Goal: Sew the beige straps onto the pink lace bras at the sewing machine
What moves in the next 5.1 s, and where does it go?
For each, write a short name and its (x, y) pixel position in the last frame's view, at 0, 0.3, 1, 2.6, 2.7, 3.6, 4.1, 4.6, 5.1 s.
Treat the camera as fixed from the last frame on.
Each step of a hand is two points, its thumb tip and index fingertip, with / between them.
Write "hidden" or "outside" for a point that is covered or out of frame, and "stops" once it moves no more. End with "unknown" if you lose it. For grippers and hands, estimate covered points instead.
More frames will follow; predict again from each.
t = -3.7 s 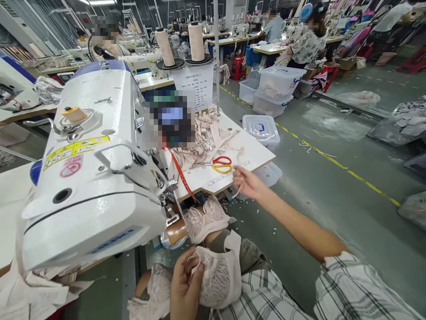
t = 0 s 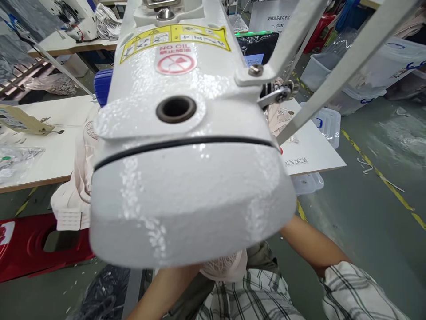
pink lace bra: (224, 266) (227, 238) (234, 234) (243, 230) (244, 229) (220, 230) (217, 230) (240, 256) (208, 272)
beige strap: hidden hidden hidden hidden hidden hidden hidden (213, 235) (144, 228)
left hand: (209, 220)/(214, 208) (207, 222)/(210, 212) (212, 223)/(216, 222) (225, 223)/(224, 205) (224, 223)/(225, 205) (181, 215)/(193, 212) (182, 222)/(192, 219) (194, 237)/(205, 234) (114, 221)/(119, 238)

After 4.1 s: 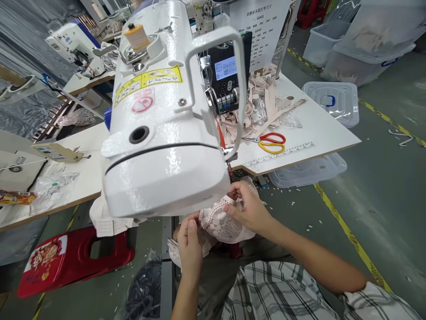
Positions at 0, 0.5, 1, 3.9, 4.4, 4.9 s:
pink lace bra: (224, 222) (247, 244) (219, 260) hidden (213, 238) (215, 237)
beige strap: hidden (221, 227) (160, 225) hidden (226, 242) (230, 240)
left hand: (192, 219)/(202, 216) (204, 230)/(214, 228) (136, 222)/(141, 234) unknown
right hand: (222, 206)/(228, 196) (237, 211)/(232, 211) (247, 246)/(252, 250) unknown

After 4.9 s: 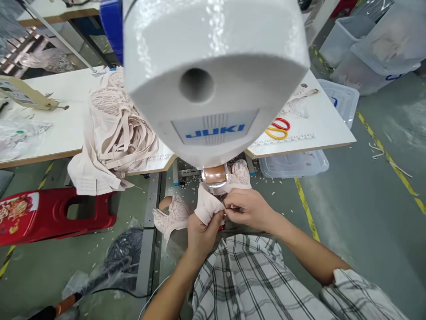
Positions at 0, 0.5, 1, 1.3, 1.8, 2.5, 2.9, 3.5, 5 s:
pink lace bra: (209, 204) (213, 202) (215, 202) (218, 202) (218, 197) (213, 207) (192, 184) (196, 181) (191, 193)
beige strap: (224, 208) (229, 208) (238, 202) (240, 203) (244, 210) (243, 186) (224, 176) (230, 177) (227, 187)
left hand: (222, 210)/(224, 212) (224, 207)/(224, 210) (227, 207)/(229, 210) (229, 209)/(230, 213) (230, 200)/(224, 209) (160, 222)/(189, 183) (213, 221)/(208, 186) (213, 194)/(218, 175) (212, 191)/(212, 170)
right hand: (228, 206)/(229, 213) (229, 207)/(234, 212) (236, 204)/(237, 199) (235, 208)/(235, 203) (233, 206)/(235, 207) (237, 205)/(228, 204) (227, 176)/(232, 179) (224, 171)/(218, 168) unknown

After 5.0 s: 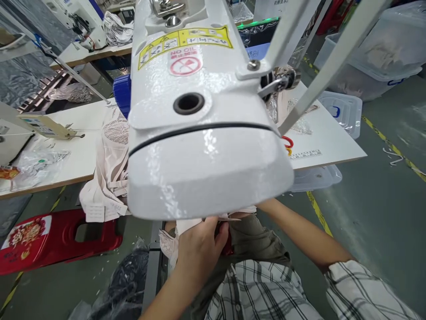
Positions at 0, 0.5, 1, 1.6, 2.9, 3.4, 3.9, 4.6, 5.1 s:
pink lace bra: (196, 224) (213, 218) (230, 212) (221, 211) (233, 226) (231, 227) (235, 222) (218, 230) (216, 234)
red and yellow scissors: (287, 146) (287, 146) (287, 146) (287, 146) (287, 146) (287, 146) (287, 146) (264, 248) (252, 256)
beige strap: (233, 216) (238, 214) (243, 211) (238, 211) (235, 231) (238, 227) (230, 226) (212, 229) (215, 232)
left hand: (218, 221)/(217, 198) (218, 221)/(217, 198) (224, 219)/(219, 196) (221, 219)/(213, 199) (234, 233)/(230, 246) (231, 233)/(234, 248) (230, 228)/(224, 243) (213, 228)/(216, 237) (216, 234)/(218, 246)

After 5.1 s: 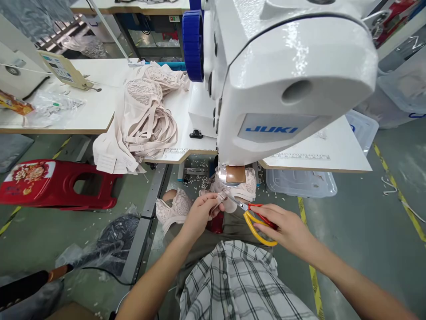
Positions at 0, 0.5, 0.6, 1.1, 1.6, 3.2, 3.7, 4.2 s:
pink lace bra: (223, 199) (218, 200) (217, 200) (220, 198) (231, 210) (225, 186) (228, 186) (230, 182)
red and yellow scissors: (254, 220) (244, 220) (241, 218) (272, 201) hidden hidden hidden (291, 133)
beige strap: (222, 197) (217, 197) (216, 198) (216, 196) (231, 205) (242, 186) (243, 185) (245, 184)
left hand: (223, 198)/(222, 209) (222, 195)/(218, 206) (222, 196)/(218, 207) (216, 192)/(215, 204) (228, 206)/(232, 216) (232, 191)/(230, 171) stops
right hand: (258, 220)/(248, 210) (247, 229)/(240, 210) (243, 224)/(236, 209) (267, 197)/(262, 188) (241, 205)/(234, 207) unknown

